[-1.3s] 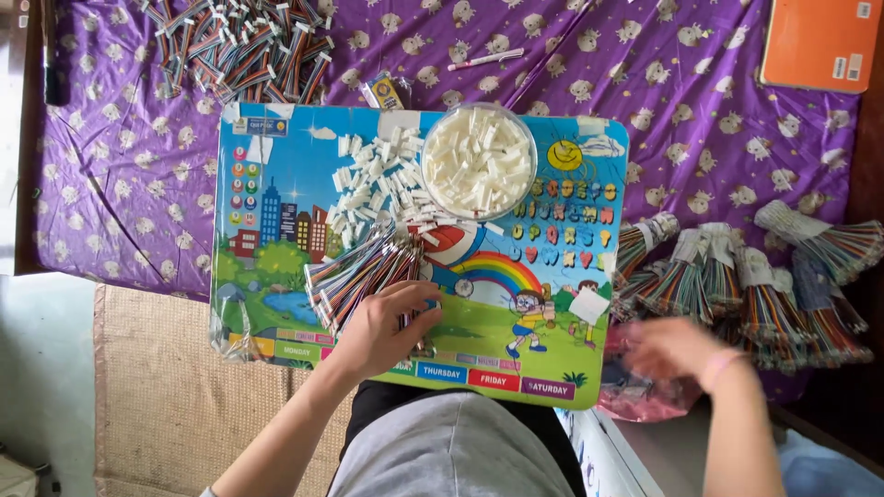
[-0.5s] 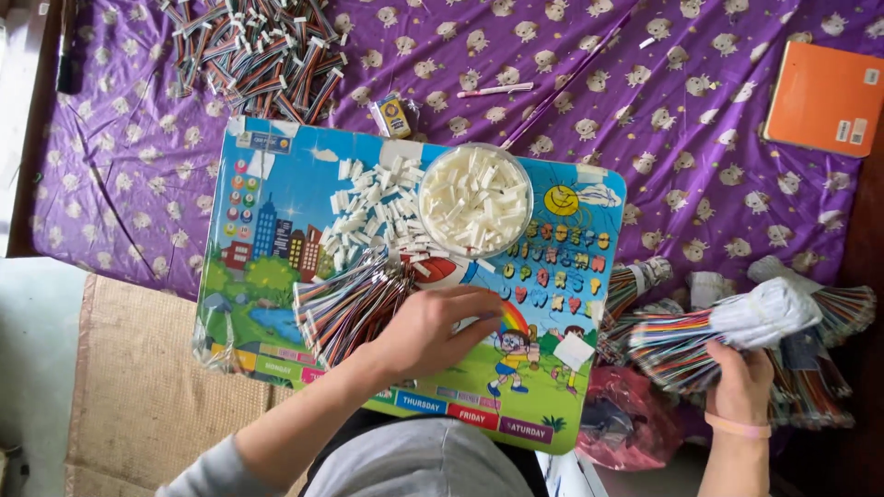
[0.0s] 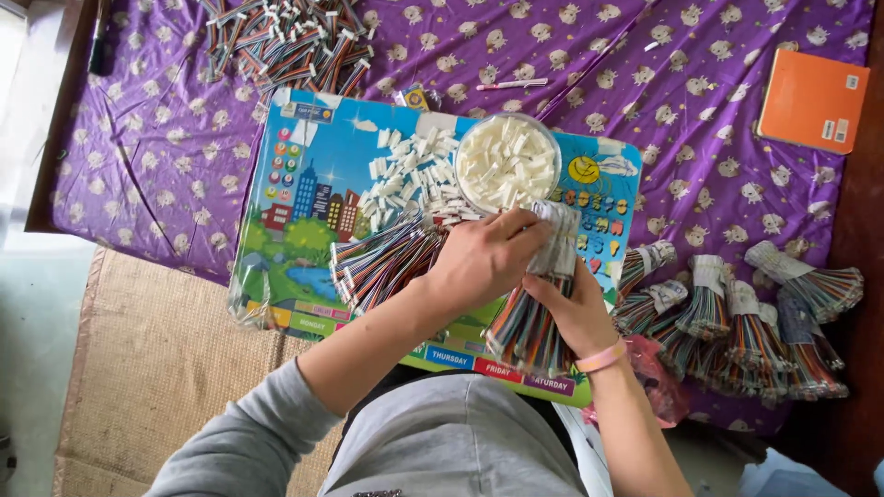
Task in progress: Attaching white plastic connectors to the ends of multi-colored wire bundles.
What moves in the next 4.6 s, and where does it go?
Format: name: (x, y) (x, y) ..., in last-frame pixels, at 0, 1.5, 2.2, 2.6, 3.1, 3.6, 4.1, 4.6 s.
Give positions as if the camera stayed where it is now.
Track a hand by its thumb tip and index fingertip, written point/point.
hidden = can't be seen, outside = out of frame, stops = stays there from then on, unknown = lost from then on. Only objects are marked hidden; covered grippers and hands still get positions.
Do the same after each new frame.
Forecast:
multi-colored wire bundle: (539, 293) (526, 325) (511, 327) (512, 320) (508, 307) (468, 310) stops
white and green paper wrapper: (555, 237) (525, 279) (509, 280) (515, 253) (436, 193) (439, 221) (668, 297) hidden
left hand: (534, 240)/(546, 234) (504, 325)/(502, 248) (508, 303)/(509, 278) (487, 239)/(493, 236) (387, 179)/(391, 175) (401, 197)/(400, 192) (502, 265)/(501, 262) (488, 238)/(489, 241)
right hand: (520, 284)/(538, 250) (502, 330)/(502, 299) (478, 330)/(492, 281) (474, 331)/(499, 276) (473, 298)/(488, 286) (479, 261)/(530, 233) (680, 289)/(691, 270) (629, 250)/(648, 281)

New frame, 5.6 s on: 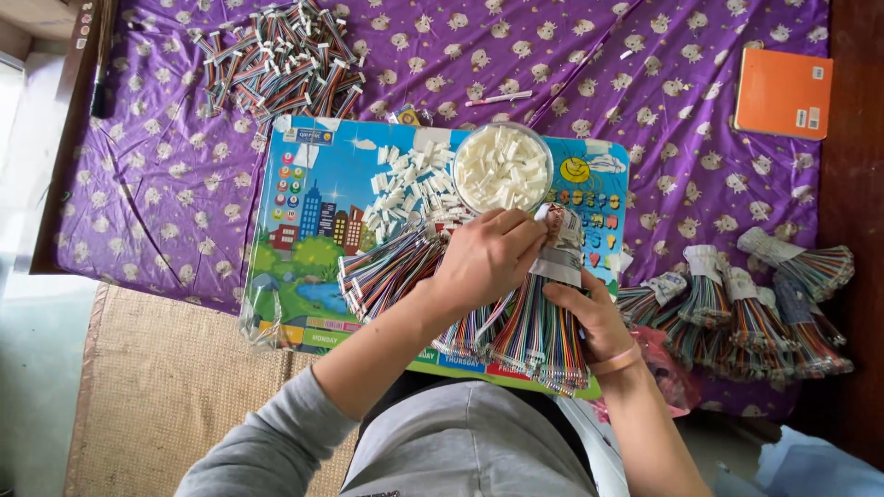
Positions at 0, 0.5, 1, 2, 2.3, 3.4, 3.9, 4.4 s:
multi-colored wire bundle: (550, 304) (570, 340) (559, 346) (546, 358) (545, 364) (559, 298) stops
white printed paper wrapper: (559, 246) (547, 292) (543, 297) (561, 267) (557, 289) (511, 257) (600, 327) (626, 382)
left hand: (540, 240)/(539, 236) (516, 277)/(514, 280) (544, 341)/(546, 269) (550, 239)/(536, 244) (577, 270)/(568, 269) (496, 198)/(492, 204) (543, 287)/(550, 287) (475, 246)/(484, 245)
right hand: (539, 300)/(539, 277) (543, 346)/(531, 310) (577, 316)/(527, 324) (569, 405)/(491, 336) (573, 379)/(502, 381) (633, 247)/(607, 234) (604, 305)/(594, 324) (642, 385)/(637, 378)

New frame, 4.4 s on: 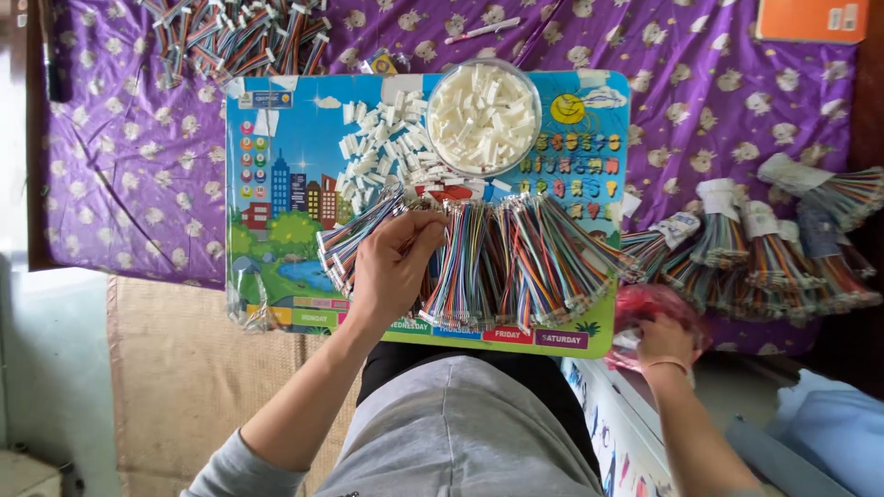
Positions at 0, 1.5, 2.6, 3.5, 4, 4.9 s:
multi-colored wire bundle: (552, 260) (505, 270) (421, 340) stops
left hand: (437, 226)/(448, 223) (497, 230)/(503, 225) (390, 227)/(390, 213) (456, 322)/(424, 295) (462, 300)/(434, 301) (433, 241)/(443, 251)
right hand: (646, 338)/(641, 330) (562, 247)/(553, 207) (561, 129)/(558, 107) (516, 57)/(497, 79) (483, 173)/(465, 194) (456, 311)/(460, 315)

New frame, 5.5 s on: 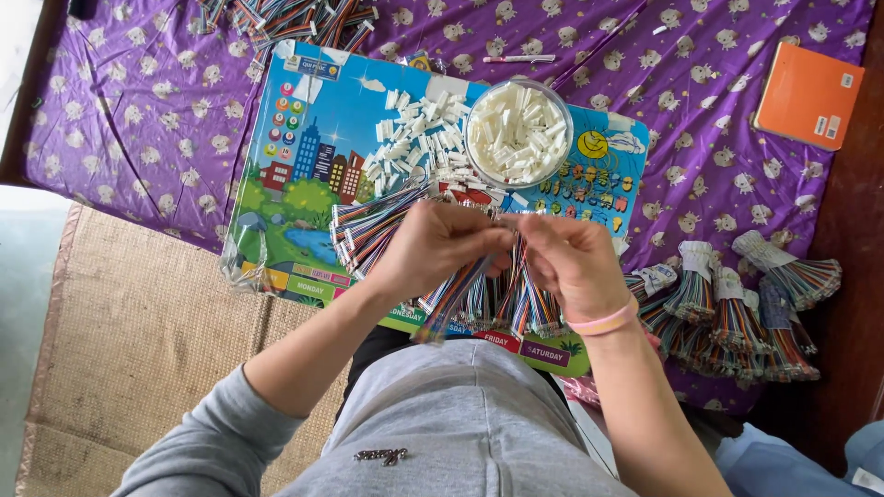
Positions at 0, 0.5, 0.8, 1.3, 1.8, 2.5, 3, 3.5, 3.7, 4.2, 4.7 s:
handful of white connectors: hidden hidden (534, 255) (515, 259) (527, 271) (544, 289) (550, 267) (551, 269) (549, 272) (539, 278) (537, 276)
multi-colored ribbon cable: (453, 293) (450, 299) (451, 275) (437, 293) (439, 291) (428, 279) stops
white plastic connector: hidden hidden hidden (505, 244) (507, 265) (505, 261) (504, 268) (502, 269) (499, 268) (495, 276) (492, 272)
left hand: (509, 235)/(510, 249) (507, 251)/(505, 264) (488, 228)/(497, 239) (497, 278)/(496, 286) (495, 278)/(502, 277) (489, 278)/(486, 284) (489, 277)/(485, 282) (485, 275)/(486, 280) (482, 274)/(488, 281) (479, 283)/(484, 288) (474, 278)/(481, 281)
right hand: (522, 226)/(509, 235) (503, 225)/(495, 228) (526, 213)/(502, 205) (514, 234)/(506, 226) (505, 276)/(492, 249) (516, 271)/(507, 259) (510, 276)/(505, 263) (507, 278)/(504, 266) (503, 277)/(501, 264) (493, 285)/(495, 275) (494, 280)/(495, 270)

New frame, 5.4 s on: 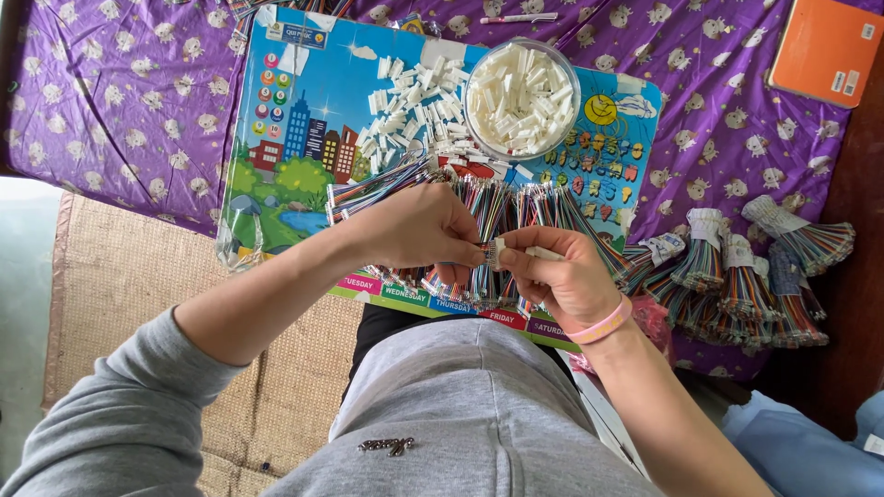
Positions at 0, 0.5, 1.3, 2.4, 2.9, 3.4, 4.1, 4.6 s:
multi-colored ribbon cable: (428, 260) (435, 257) (447, 236) (468, 224) (307, 158) (311, 138) stops
multi-colored ribbon cable: hidden hidden hidden hidden hidden (459, 235) (465, 224) (457, 211)
white plastic connector: (499, 250) (495, 248) (499, 234) (500, 227) (387, 129) (352, 110) stops
left hand: (480, 257)/(482, 269) (486, 260)/(479, 278) (487, 240)/(478, 268) (480, 220)/(462, 226) (380, 133)/(367, 144) (454, 242)/(434, 246) (465, 259)/(466, 277) (479, 239)/(478, 257)
right hand: (503, 257)/(502, 248) (495, 261)/(497, 253) (498, 243)/(499, 235) (506, 233)/(499, 224) (543, 197)/(515, 214) (479, 265)/(475, 281) (454, 273)/(463, 300) (457, 287)/(465, 291)

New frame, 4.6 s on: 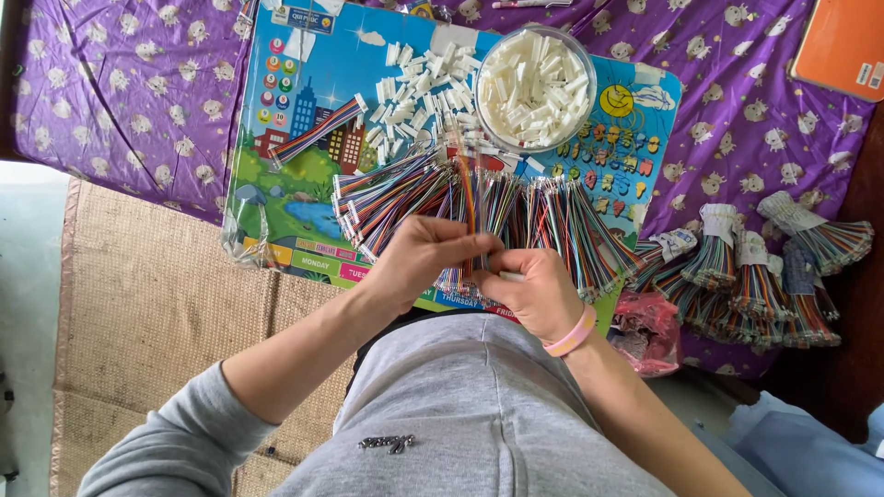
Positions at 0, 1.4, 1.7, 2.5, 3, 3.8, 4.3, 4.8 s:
handful of white connectors: hidden hidden hidden hidden (522, 253) (539, 273) (542, 262) (546, 250)
multi-colored ribbon cable: (468, 207) (454, 279) (444, 285) (484, 230) (425, 273) (423, 262) stops
white plastic connector: hidden hidden hidden hidden (500, 230) (501, 248) stops
left hand: (490, 237)/(489, 255) (509, 226)/(510, 246) (510, 235)/(510, 250) (503, 230)/(504, 242) (489, 250)/(490, 260) (483, 261)/(482, 266) stops
right hand: (467, 284)/(475, 288) (509, 204)/(498, 203) (507, 210)/(496, 209) (511, 209)/(503, 212) (512, 235)/(488, 218) (510, 249)/(500, 238) (514, 249)/(501, 234) (506, 250)/(499, 240)

